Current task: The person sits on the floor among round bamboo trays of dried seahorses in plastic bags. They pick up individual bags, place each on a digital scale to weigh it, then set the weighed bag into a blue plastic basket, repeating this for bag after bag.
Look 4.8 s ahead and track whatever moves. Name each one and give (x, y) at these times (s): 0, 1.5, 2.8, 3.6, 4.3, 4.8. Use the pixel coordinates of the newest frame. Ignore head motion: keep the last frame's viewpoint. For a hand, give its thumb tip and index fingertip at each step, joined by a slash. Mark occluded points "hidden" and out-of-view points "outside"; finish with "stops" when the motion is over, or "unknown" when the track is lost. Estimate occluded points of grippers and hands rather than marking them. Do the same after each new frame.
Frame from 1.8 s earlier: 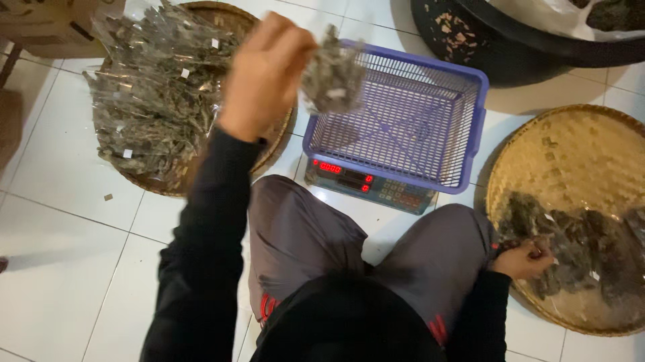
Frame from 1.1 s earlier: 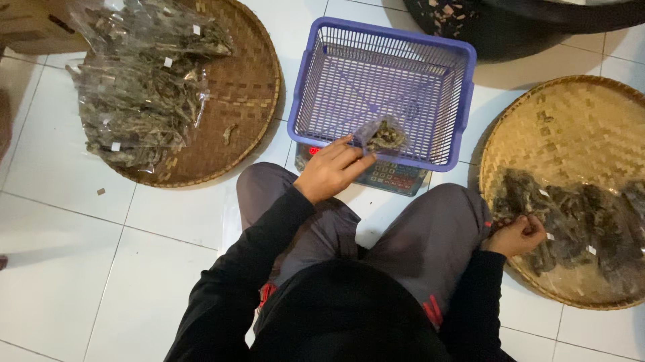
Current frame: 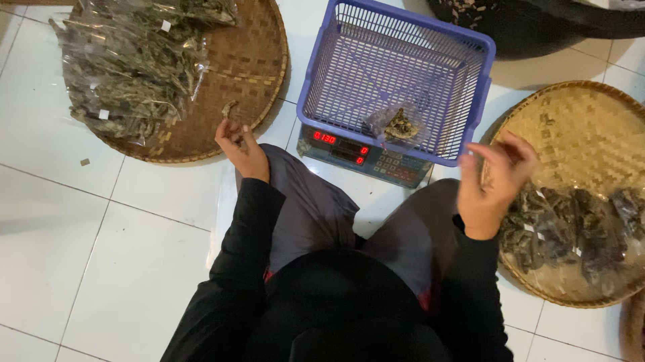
left hand: (246, 128)/(228, 120) (341, 217)/(343, 193) (235, 136)/(226, 128) (335, 225)/(335, 214) (238, 129)/(226, 121) (279, 138)/(273, 130)
right hand: (469, 155)/(473, 152) (372, 209)/(380, 202) (418, 129)/(420, 130) (353, 232)/(356, 224) (405, 141)/(411, 134) (404, 132)/(410, 122)

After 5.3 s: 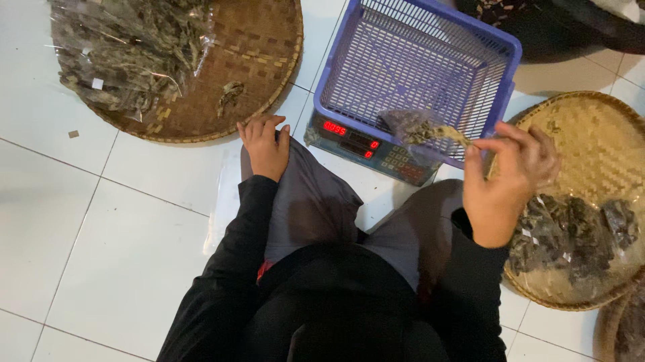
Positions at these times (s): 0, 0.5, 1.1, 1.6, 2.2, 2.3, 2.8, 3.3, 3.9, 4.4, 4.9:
clear bag of dried seahorses: (411, 128) (411, 128) (411, 128) (411, 128) (411, 128) (411, 128) (449, 126) (596, 187) (510, 192) (544, 239) (539, 210)
clear bag of dried seahorses: hidden hidden hidden hidden outside outside outside outside outside outside (339, 70)
long tan dried seahorse piece: (448, 134) (394, 222) (373, 223) (347, 202) hidden hidden hidden hidden hidden hidden hidden
left hand: (287, 127)/(283, 120) (336, 212)/(334, 198) (363, 235)/(363, 215) (343, 208)/(337, 192) (233, 124)/(223, 118) (235, 122)/(224, 117) (175, 27)/(169, 25) outside outside outside (347, 20)/(351, 13)
right hand: (470, 152)/(474, 154) (416, 228)/(421, 223) (391, 229)/(395, 225) (361, 205)/(366, 199) (448, 136)/(470, 119) (442, 134)/(462, 114) (502, 142)/(494, 140) (620, 225)/(611, 221) (534, 206)/(524, 205) (582, 262)/(572, 257) (579, 216)/(580, 212)

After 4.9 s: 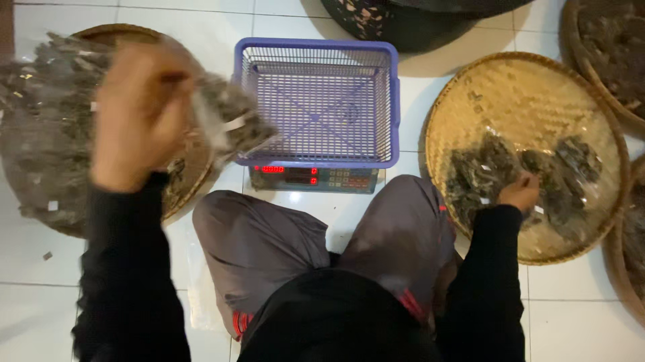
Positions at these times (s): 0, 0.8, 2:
clear bag of dried seahorses: (230, 119) (334, 148) (340, 144)
left hand: (183, 85)/(178, 80) (320, 185)/(329, 174) (178, 178)/(164, 183)
right hand: (530, 164)/(529, 160) (494, 188)/(496, 181) (414, 182)/(413, 176)

